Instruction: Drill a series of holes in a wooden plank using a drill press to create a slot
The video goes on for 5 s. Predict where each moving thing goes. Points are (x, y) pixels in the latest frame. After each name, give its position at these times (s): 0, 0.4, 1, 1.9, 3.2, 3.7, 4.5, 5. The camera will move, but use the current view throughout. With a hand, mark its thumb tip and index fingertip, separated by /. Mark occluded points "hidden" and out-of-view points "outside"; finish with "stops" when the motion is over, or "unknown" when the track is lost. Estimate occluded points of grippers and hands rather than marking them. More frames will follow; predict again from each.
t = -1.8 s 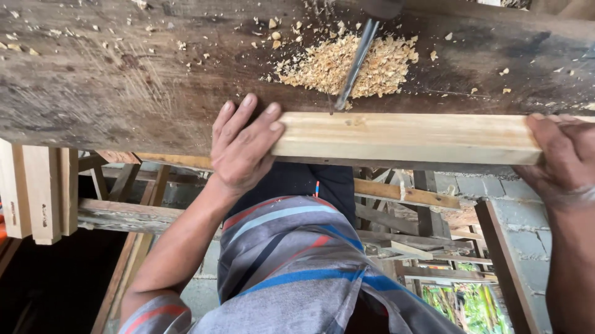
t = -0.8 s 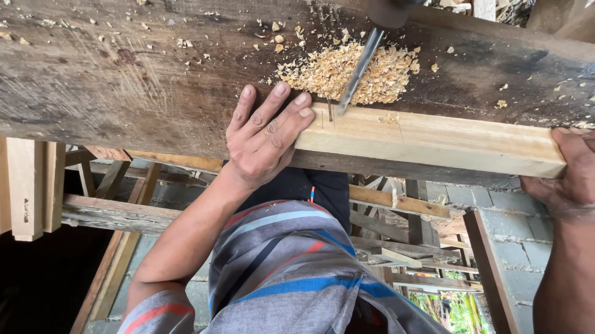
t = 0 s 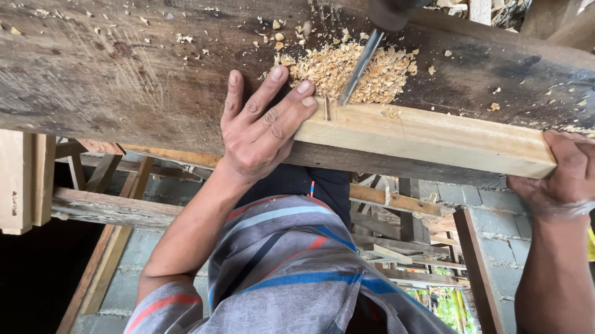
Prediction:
long pale wooden plank: (444, 137) (440, 147) (441, 142) (442, 140) (444, 136) (444, 136) outside outside
left hand: (294, 117)/(313, 100) (295, 122)/(316, 107) (290, 125)/(307, 112) (288, 111)/(308, 101) (285, 112)/(309, 106) (293, 110)/(317, 101) (355, 195)/(368, 172) (342, 159)/(371, 125)
right hand: (513, 156)/(554, 132) (510, 177)/(549, 134) (504, 162)/(547, 130) (512, 170)/(551, 132) (505, 171)/(548, 129) (544, 125)/(521, 142) (503, 175)/(522, 143) (516, 164)/(548, 151)

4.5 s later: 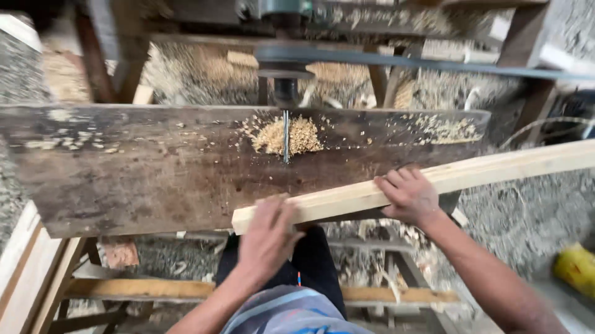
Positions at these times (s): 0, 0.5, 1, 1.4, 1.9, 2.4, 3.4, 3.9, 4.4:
long pale wooden plank: (418, 183) (436, 193) (416, 188) (363, 198) (337, 207) (320, 175) (324, 172) stops
left hand: (301, 236)/(295, 210) (280, 209)/(275, 174) (239, 236)/(234, 215) (221, 223)/(216, 216) (217, 231)/(220, 223) (222, 193)/(227, 184) (238, 176)/(249, 173) (242, 175)/(249, 169) (234, 170)/(246, 166)
right hand: (390, 202)/(379, 179) (388, 192)/(390, 177) (376, 204)/(373, 179) (361, 208)/(363, 179) (364, 208)/(364, 179) (362, 187)/(363, 159) (372, 178)/(380, 159) (374, 172)/(382, 157) (377, 175)/(385, 155)

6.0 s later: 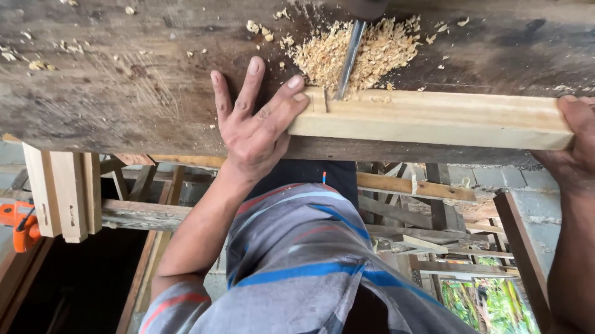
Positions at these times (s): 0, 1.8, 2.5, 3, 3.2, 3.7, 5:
long pale wooden plank: (448, 119) (451, 117) (450, 119) (429, 125) (429, 126) (425, 123) (433, 124)
left hand: (281, 109)/(305, 103) (301, 101)/(308, 97) (300, 98)/(305, 98) (271, 122)/(289, 115) (269, 114)/(288, 111) (270, 106)/(287, 103) (277, 109)/(293, 106)
right hand: (537, 114)/(567, 105) (517, 125)/(562, 105) (519, 125)/(566, 99) (503, 132)/(548, 103) (509, 120)/(554, 101) (530, 118)/(543, 106) (540, 110)/(558, 121)

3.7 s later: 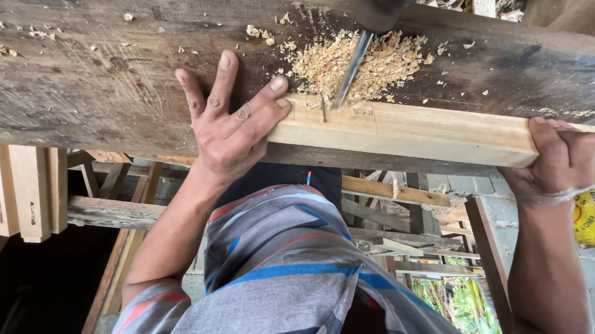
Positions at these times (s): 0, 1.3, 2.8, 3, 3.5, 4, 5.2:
left hand: (268, 105)/(286, 103) (275, 108)/(292, 106) (260, 119)/(281, 117) (261, 113)/(280, 111) (254, 111)/(278, 110) (252, 100)/(282, 101) (252, 103)/(287, 101)
right hand: (522, 134)/(535, 122) (527, 125)/(543, 136) (487, 144)/(530, 125) (489, 146)/(534, 121) (493, 152)/(532, 119) (499, 139)/(535, 120) (527, 123)/(542, 131)

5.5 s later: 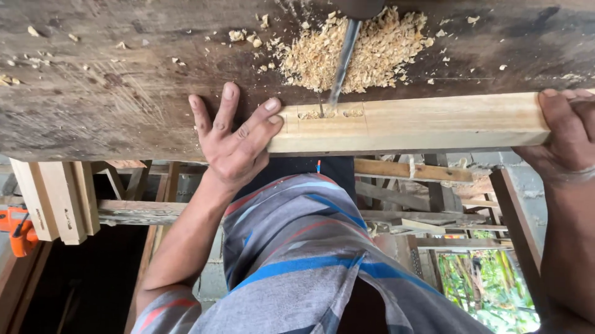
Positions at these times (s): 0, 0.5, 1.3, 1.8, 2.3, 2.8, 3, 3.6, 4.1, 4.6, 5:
left hand: (257, 128)/(279, 121) (248, 122)/(268, 115) (243, 110)/(268, 106) (241, 119)/(269, 116) (243, 107)/(270, 103) (237, 110)/(273, 106) (248, 108)/(277, 104) (248, 110)/(281, 106) (267, 108)/(280, 106) (253, 112)/(273, 108) (250, 110)/(269, 107)
right hand: (500, 121)/(549, 97) (493, 122)/(546, 95) (520, 122)/(549, 94) (510, 104)/(548, 93) (514, 104)/(551, 96) (531, 96)/(553, 98) (553, 92)/(564, 115) (544, 97)/(551, 110) (533, 101)/(555, 106) (504, 120)/(550, 94) (504, 114)/(554, 92)

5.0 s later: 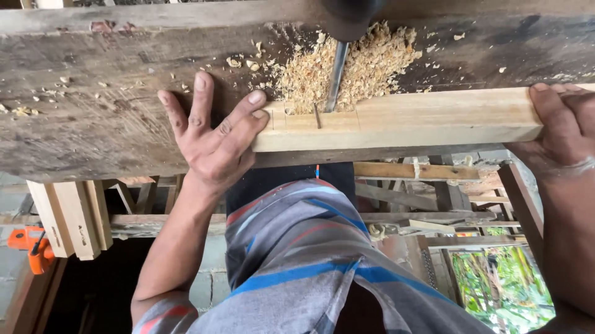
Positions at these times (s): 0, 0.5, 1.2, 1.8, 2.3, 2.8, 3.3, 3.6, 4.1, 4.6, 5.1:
long pale wooden plank: (418, 119) (417, 122) (414, 118) (420, 111) (418, 118) (426, 124) (473, 126) (457, 120) (435, 116) (412, 119) (426, 124)
left hand: (245, 121)/(263, 117) (244, 127)/(263, 122) (241, 122)/(260, 119) (244, 119)/(265, 113) (260, 157)/(215, 129) (217, 106)/(218, 101) (277, 119)/(272, 115) (280, 110)/(286, 130) (234, 104)/(250, 117) (185, 98)/(185, 101) (203, 107)/(205, 111)
right hand: (494, 112)/(541, 89) (492, 116)/(539, 88) (500, 106)/(535, 90) (539, 84)/(541, 97) (517, 98)/(542, 83) (505, 123)/(517, 95) (535, 131)/(558, 96) (531, 143)/(545, 88) (487, 132)/(521, 89) (469, 131)/(491, 86) (497, 134)/(511, 85)

